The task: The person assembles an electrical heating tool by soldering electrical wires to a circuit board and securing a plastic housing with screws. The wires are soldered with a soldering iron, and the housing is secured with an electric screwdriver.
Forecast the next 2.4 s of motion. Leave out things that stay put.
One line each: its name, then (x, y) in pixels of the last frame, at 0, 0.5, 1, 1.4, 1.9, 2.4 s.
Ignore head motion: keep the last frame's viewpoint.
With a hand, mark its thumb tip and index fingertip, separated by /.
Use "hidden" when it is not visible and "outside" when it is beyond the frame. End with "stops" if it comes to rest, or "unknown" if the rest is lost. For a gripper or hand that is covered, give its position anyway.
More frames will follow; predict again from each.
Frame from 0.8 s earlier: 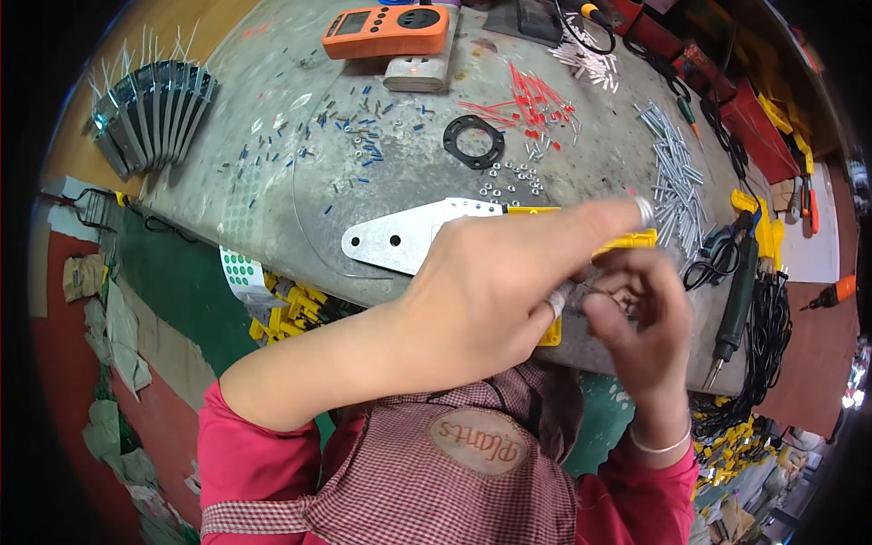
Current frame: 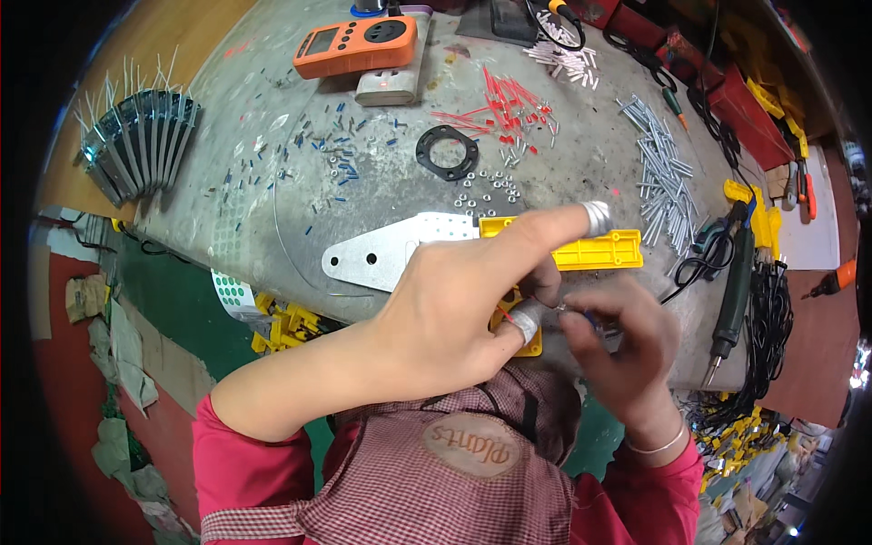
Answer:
white heater lead wire: hidden (544, 231) (536, 242) (536, 244) (557, 250) hidden
left hand: (524, 306)/(588, 215) (514, 253)/(491, 140) (478, 227)/(474, 148) (518, 274)/(510, 167) (517, 256)/(556, 158) (526, 255)/(593, 177)
right hand: (561, 316)/(567, 305) (592, 260)/(598, 229) (588, 253)/(593, 248) (585, 254)/(590, 248) (580, 268)/(585, 247) (586, 285)/(597, 274)

